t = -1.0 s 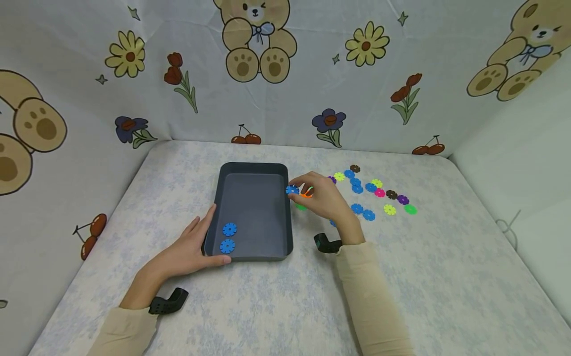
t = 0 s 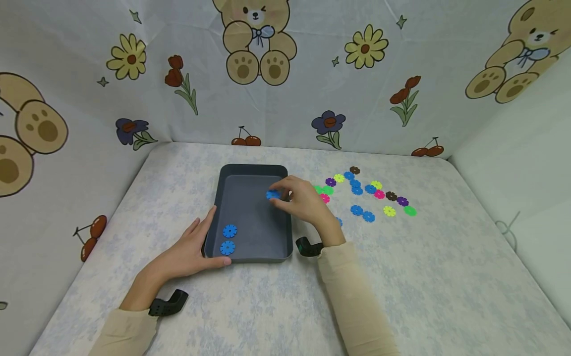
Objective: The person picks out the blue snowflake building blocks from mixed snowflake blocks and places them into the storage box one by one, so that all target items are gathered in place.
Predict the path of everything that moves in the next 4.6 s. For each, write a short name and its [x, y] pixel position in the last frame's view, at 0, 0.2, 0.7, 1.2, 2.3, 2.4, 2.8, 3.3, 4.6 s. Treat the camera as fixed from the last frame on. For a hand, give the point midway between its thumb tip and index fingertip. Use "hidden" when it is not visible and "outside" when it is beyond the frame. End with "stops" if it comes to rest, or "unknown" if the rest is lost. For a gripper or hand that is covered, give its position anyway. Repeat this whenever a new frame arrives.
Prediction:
blue snowflake block: [273, 195] [270, 195] [264, 195] [256, 197] [241, 200] [240, 199] [239, 200] [234, 207] [232, 216]
right hand: [273, 196] [270, 197] [265, 197] [257, 199] [242, 202] [241, 202] [239, 203] [236, 209] [236, 219]

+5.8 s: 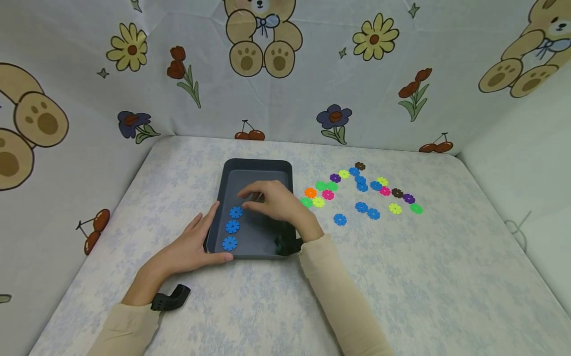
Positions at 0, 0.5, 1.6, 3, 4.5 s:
right hand: [244, 203] [259, 191] [299, 170] [346, 171] [361, 181]

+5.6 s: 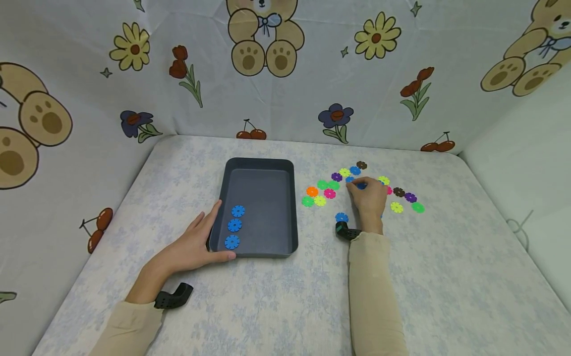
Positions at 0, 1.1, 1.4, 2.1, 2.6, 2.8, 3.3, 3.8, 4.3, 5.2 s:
blue snowflake block: [362, 185] [361, 185] [361, 185] [357, 186] [354, 183] [350, 180] [338, 175] [329, 172] [318, 169] [301, 169]
right hand: [356, 184] [365, 183] [363, 183] [360, 186] [357, 181] [353, 178] [342, 173] [331, 170] [319, 168] [301, 168]

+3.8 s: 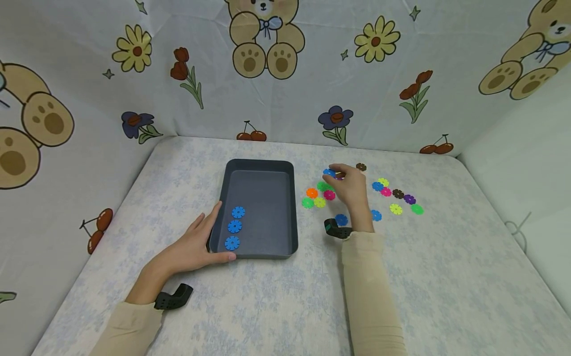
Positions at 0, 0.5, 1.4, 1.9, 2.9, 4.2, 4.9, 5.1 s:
blue snowflake block: [329, 173] [318, 171] [301, 170] [289, 171] [261, 178] [244, 195] [241, 202] [240, 202]
right hand: [331, 171] [319, 169] [301, 169] [290, 170] [263, 178] [244, 196] [245, 201] [244, 202]

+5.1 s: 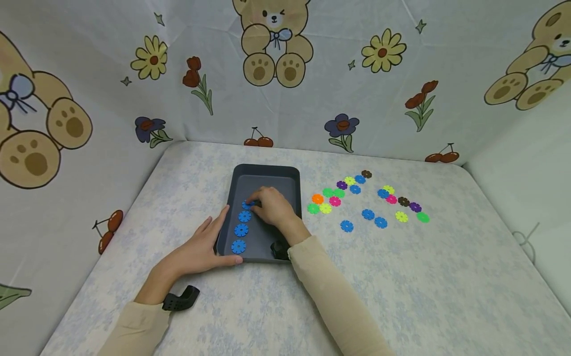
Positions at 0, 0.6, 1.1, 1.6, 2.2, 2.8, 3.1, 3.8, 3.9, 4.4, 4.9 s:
right hand: [251, 205] [249, 206] [250, 207] [251, 203] [255, 197] [262, 194] [267, 190] [287, 177] [292, 175] [309, 170] [328, 168]

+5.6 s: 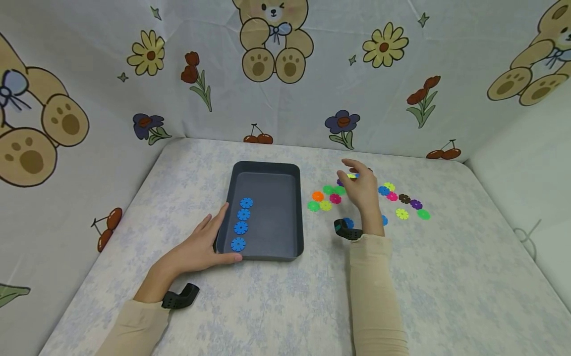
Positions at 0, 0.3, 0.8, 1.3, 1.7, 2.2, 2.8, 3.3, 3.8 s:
right hand: [345, 166] [352, 169] [357, 175] [360, 180] [360, 184] [360, 185] [359, 185] [358, 181] [354, 178]

